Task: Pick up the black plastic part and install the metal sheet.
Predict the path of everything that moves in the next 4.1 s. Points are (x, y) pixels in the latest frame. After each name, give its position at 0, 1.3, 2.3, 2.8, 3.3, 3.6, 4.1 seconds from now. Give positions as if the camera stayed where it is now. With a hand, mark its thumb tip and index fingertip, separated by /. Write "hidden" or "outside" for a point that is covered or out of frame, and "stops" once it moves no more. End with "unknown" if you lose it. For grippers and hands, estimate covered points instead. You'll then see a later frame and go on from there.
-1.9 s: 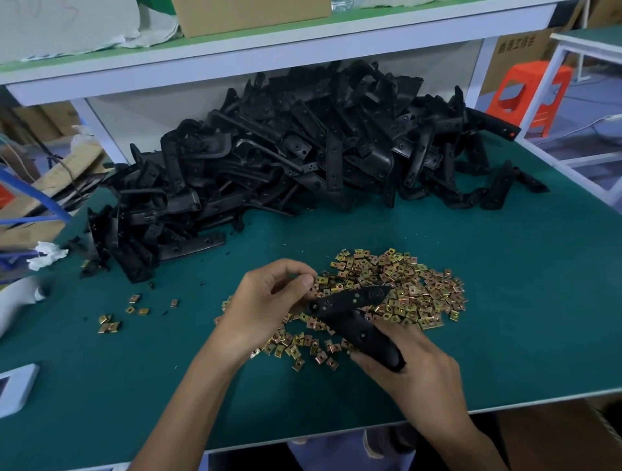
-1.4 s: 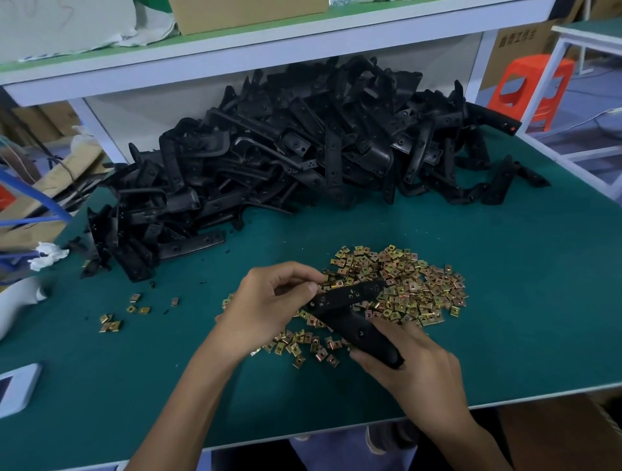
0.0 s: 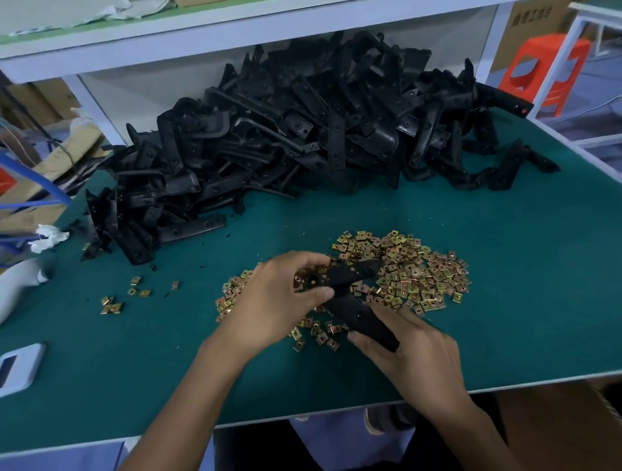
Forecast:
small brass metal clip: (311, 276) (335, 266) hidden hidden hidden hidden hidden
small brass metal clip: hidden hidden (342, 252) (348, 264) (347, 266) (348, 273) (351, 274)
left hand: (330, 288)/(329, 259) (296, 321)/(291, 331) (338, 251)/(349, 247) (345, 259)/(357, 257) (341, 262)/(356, 259) (354, 290)/(361, 263) (362, 286)/(355, 267)

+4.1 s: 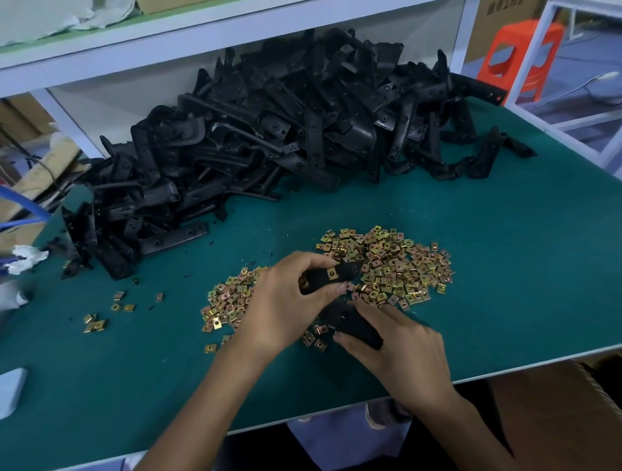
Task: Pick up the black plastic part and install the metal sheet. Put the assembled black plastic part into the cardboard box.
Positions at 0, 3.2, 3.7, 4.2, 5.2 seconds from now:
black plastic angled part: (157, 194) hidden (340, 258) (377, 266) (373, 273)

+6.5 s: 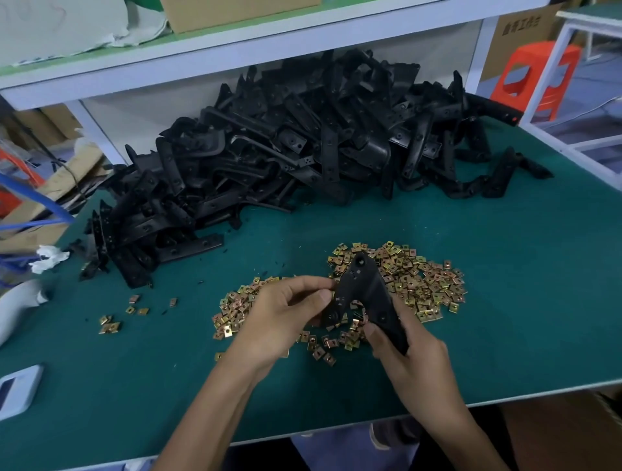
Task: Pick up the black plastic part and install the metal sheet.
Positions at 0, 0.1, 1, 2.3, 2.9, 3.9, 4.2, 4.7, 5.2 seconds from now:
black plastic angled part: (369, 294) (367, 296) (373, 292) (366, 298) (364, 297) (358, 301) (353, 308) (367, 301) (381, 312)
small brass metal clip: (331, 293) (330, 296) (341, 297) (333, 305) (332, 305) (328, 313) (324, 321) hidden hidden
small brass metal clip: hidden hidden hidden (335, 266) (337, 271) (333, 278) (328, 286) (345, 277) (378, 269)
left hand: (328, 293)/(337, 283) (328, 296)/(334, 279) (298, 272)/(304, 274) (329, 269)/(346, 256) (331, 272)/(339, 254) (328, 280)/(321, 253) (327, 284)/(326, 259) (348, 284)/(342, 269) (389, 282)/(379, 262)
right hand: (371, 329)/(373, 297) (369, 330)/(374, 292) (372, 332)/(375, 300) (369, 332)/(374, 293) (369, 335)/(374, 293) (365, 336)/(360, 298) (357, 340)/(360, 302) (368, 334)/(369, 300) (381, 332)/(373, 321)

